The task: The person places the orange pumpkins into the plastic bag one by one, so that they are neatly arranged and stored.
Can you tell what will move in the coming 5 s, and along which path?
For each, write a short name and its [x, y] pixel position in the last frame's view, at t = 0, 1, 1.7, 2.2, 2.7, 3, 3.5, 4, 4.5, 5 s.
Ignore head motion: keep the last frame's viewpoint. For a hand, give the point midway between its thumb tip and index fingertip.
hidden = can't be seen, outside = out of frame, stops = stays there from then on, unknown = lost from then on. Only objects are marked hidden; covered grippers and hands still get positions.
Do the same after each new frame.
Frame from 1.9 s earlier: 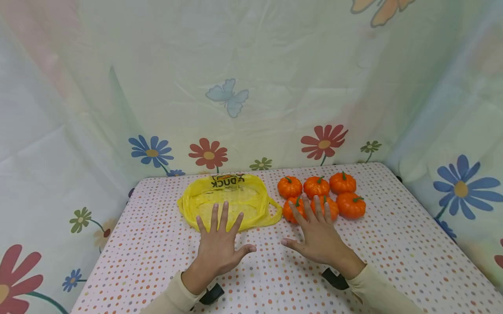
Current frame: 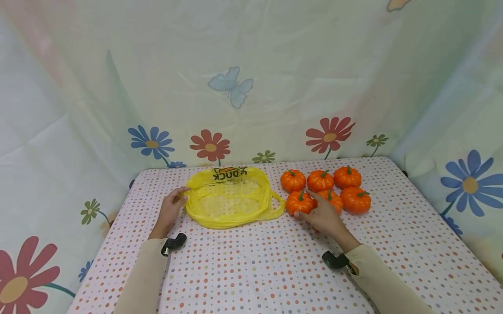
small orange pumpkin: [299, 204] [298, 202] [273, 196] [237, 185] [215, 182] [212, 186] stops
right hand: [313, 201] [312, 201] [286, 196] [246, 184] [224, 180] [222, 185] [221, 183] [220, 182] [224, 178] [283, 163]

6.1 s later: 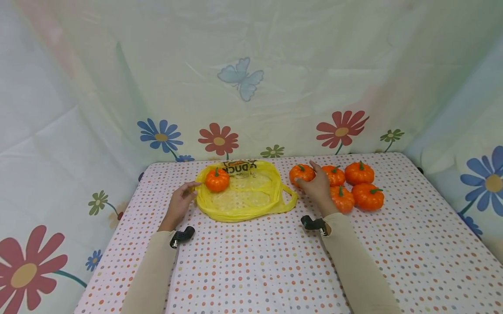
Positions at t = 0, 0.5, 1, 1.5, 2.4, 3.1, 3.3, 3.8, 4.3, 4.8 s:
small orange pumpkin: [302, 175] [298, 175] [298, 175] [296, 168] [244, 168] [241, 176] stops
right hand: [315, 170] [311, 173] [310, 173] [307, 166] [255, 166] [252, 173] [251, 174] [253, 175] [273, 181] [332, 184]

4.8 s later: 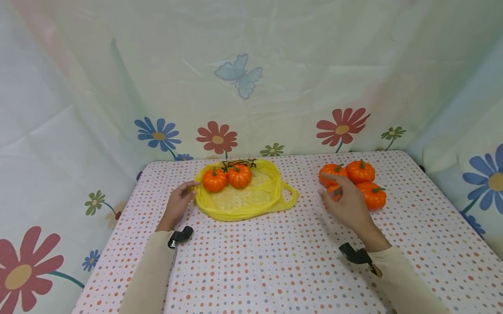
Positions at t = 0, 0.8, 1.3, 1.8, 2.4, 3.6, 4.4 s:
small orange pumpkin: [337, 195] [340, 199] [338, 197] [337, 197] hidden [269, 171] [263, 173]
right hand: [332, 183] [354, 187] [349, 194] [349, 196] unknown

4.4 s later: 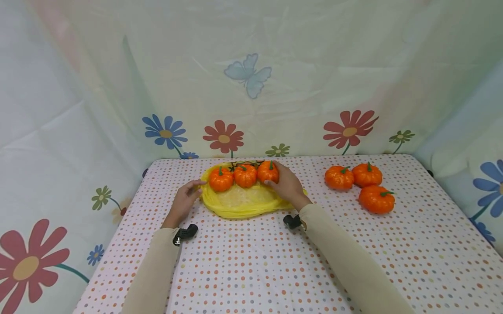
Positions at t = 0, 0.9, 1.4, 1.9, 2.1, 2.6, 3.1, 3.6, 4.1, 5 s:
small orange pumpkin: [340, 178] [340, 178] [338, 177] [338, 178] [333, 178] [334, 178] [333, 178] [329, 172] [284, 172] [226, 194]
right hand: [281, 171] [292, 170] [356, 166] [358, 174] [355, 175] [349, 175] [350, 175] [346, 169] [299, 171] [237, 193]

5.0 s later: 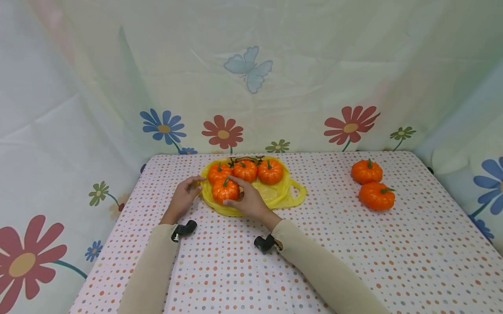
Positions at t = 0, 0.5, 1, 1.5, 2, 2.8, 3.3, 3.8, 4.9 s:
small orange pumpkin: [377, 196] [377, 196] [377, 196] [377, 196] [377, 196] [376, 196] [376, 195] [378, 195] [271, 186]
right hand: [237, 189] [235, 193] [236, 194] [265, 191] [362, 196] [399, 194] [391, 192] [394, 191] [284, 184]

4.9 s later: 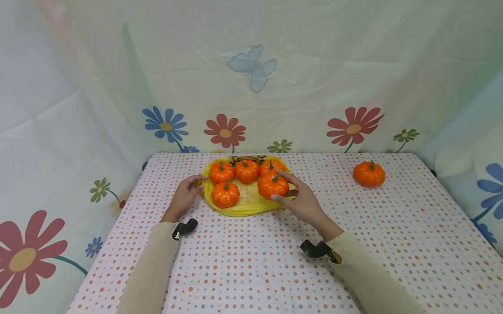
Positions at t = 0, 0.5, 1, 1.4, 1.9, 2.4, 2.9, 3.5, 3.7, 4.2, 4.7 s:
small orange pumpkin: [273, 186] [252, 188] [252, 190] stops
right hand: [285, 184] [263, 185] [264, 186] [263, 189] [273, 188] [338, 163] [391, 164] [389, 169] stops

